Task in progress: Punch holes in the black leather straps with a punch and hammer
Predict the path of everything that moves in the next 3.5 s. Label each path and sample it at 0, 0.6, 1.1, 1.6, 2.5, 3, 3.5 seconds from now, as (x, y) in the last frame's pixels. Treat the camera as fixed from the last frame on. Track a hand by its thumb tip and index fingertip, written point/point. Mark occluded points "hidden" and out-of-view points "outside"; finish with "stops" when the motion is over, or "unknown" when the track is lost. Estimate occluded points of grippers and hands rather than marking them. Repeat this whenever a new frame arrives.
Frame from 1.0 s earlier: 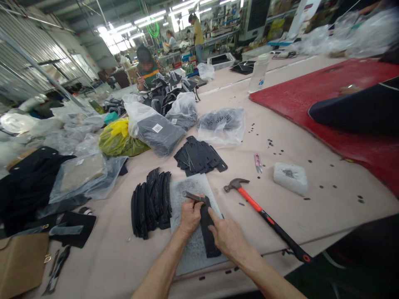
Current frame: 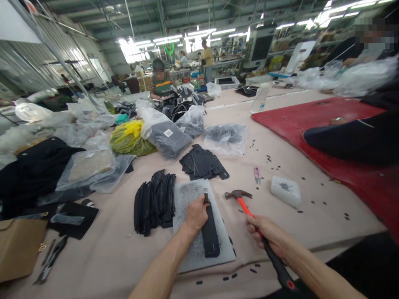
metal hole punch: (206, 199) (208, 196) (208, 197) (205, 197) (187, 194) (192, 206) (198, 212)
red and black claw hammer: (260, 234) (260, 186) (247, 206) (256, 201) (262, 220) stops
black leather strap: (209, 230) (209, 230) (209, 230) (209, 230) (210, 228) (204, 206) (204, 206)
left hand: (204, 204)/(207, 204) (205, 204)/(208, 204) (205, 204)/(208, 205) (204, 204)/(207, 205) (194, 199)/(197, 199) (198, 212)/(203, 209) (203, 216)/(207, 213)
right hand: (246, 216)/(247, 221) (249, 198)/(256, 206) (251, 197)/(257, 207) (248, 201)/(254, 213) (213, 256)/(208, 219) (206, 230)/(205, 200) (211, 226)/(209, 209)

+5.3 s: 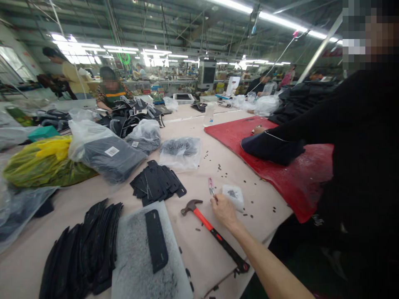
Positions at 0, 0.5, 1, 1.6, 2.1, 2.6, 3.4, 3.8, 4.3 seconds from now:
pink-handled snips: (211, 188) (167, 256) hidden hidden hidden hidden hidden hidden hidden

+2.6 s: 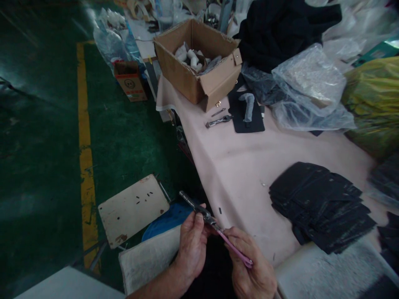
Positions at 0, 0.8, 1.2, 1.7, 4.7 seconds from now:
metal hole punch: (199, 209) (193, 206) (184, 204) (180, 200) (197, 204)
pink-handled snips: (233, 247) (234, 243) (246, 227) (236, 231) hidden
left hand: (202, 214)/(206, 207) (200, 213)/(200, 203) (194, 212)/(191, 199) (187, 204)/(186, 201) (209, 223)/(204, 220)
right hand: (231, 247)/(227, 241) (229, 244)/(229, 239) (240, 232)/(243, 228) (230, 234)/(231, 229) (329, 271)/(310, 251)

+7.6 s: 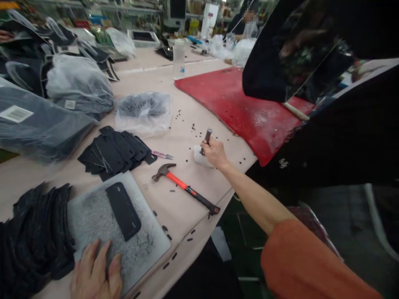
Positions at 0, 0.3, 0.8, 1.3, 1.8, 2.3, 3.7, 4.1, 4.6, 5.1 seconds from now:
metal hole punch: (206, 141) (207, 141) (206, 145) (201, 139) (208, 140) (170, 175) (85, 250) (91, 257) (97, 244) (67, 248)
left hand: (119, 258)/(112, 238) (120, 256)/(113, 237) (118, 263)/(108, 243) (120, 261)/(106, 245) (120, 268)/(107, 248) (56, 298)/(69, 286) (98, 285)/(108, 265) (105, 269)/(110, 269) (114, 256)/(120, 249) (87, 246)/(94, 241)
right hand: (204, 140)/(204, 142) (205, 141)/(205, 143) (202, 143)/(201, 145) (197, 138)/(198, 141) (198, 144)/(198, 147) (159, 179)/(162, 175) (78, 264)/(91, 272) (85, 264)/(99, 265) (97, 249)/(103, 255) (122, 236)/(114, 212)

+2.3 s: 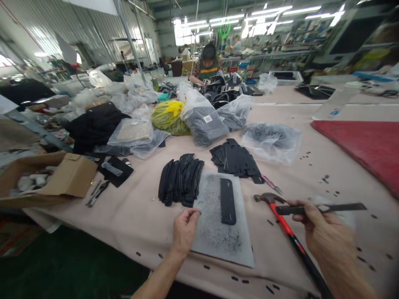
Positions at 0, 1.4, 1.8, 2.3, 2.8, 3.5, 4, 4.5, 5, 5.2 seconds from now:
metal hole punch: (320, 208) (225, 202) (224, 209) (228, 205) (209, 193) (211, 187) (209, 195) (210, 197) (213, 194) (212, 192)
black leather strap: (228, 201) (228, 201) (228, 201) (228, 201) (228, 198) (226, 213) stops
left hand: (200, 212)/(202, 212) (227, 228)/(233, 223) (231, 224)/(231, 227) (234, 222)/(236, 221) (218, 200)/(217, 201) (218, 195)/(220, 196) (218, 203)/(221, 203) (219, 203)/(220, 204) (223, 202)/(222, 203) (222, 201)/(221, 201)
right hand: (306, 202)/(302, 202) (220, 207)/(227, 217) (220, 210)/(226, 218) (230, 208)/(231, 215) (228, 214)/(230, 194) (228, 246)/(225, 222) (228, 249)/(224, 227) (229, 253)/(224, 231) (230, 241)/(226, 221) (224, 237)/(224, 212)

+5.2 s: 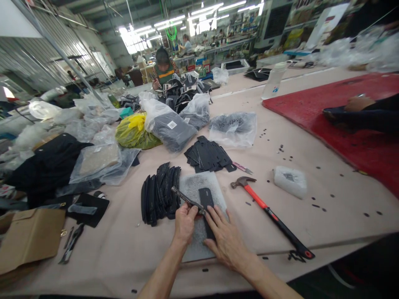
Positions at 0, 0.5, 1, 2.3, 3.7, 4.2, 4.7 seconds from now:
metal hole punch: (188, 200) (191, 191) (192, 198) (201, 206) (208, 205) (209, 203) (204, 212)
black leather strap: (208, 213) (209, 212) (210, 215) (207, 195) (202, 194) stops
left hand: (198, 206)/(199, 205) (199, 197)/(201, 197) (198, 204)/(201, 204) (206, 208)/(209, 205) (208, 212)/(211, 210) (207, 212)/(210, 213) (208, 211)/(211, 213)
right hand: (210, 239)/(204, 214) (214, 234)/(209, 216) (220, 231)/(215, 215) (214, 217)/(211, 200) (269, 215)/(269, 210) (228, 208)/(229, 193) (202, 204)/(198, 205)

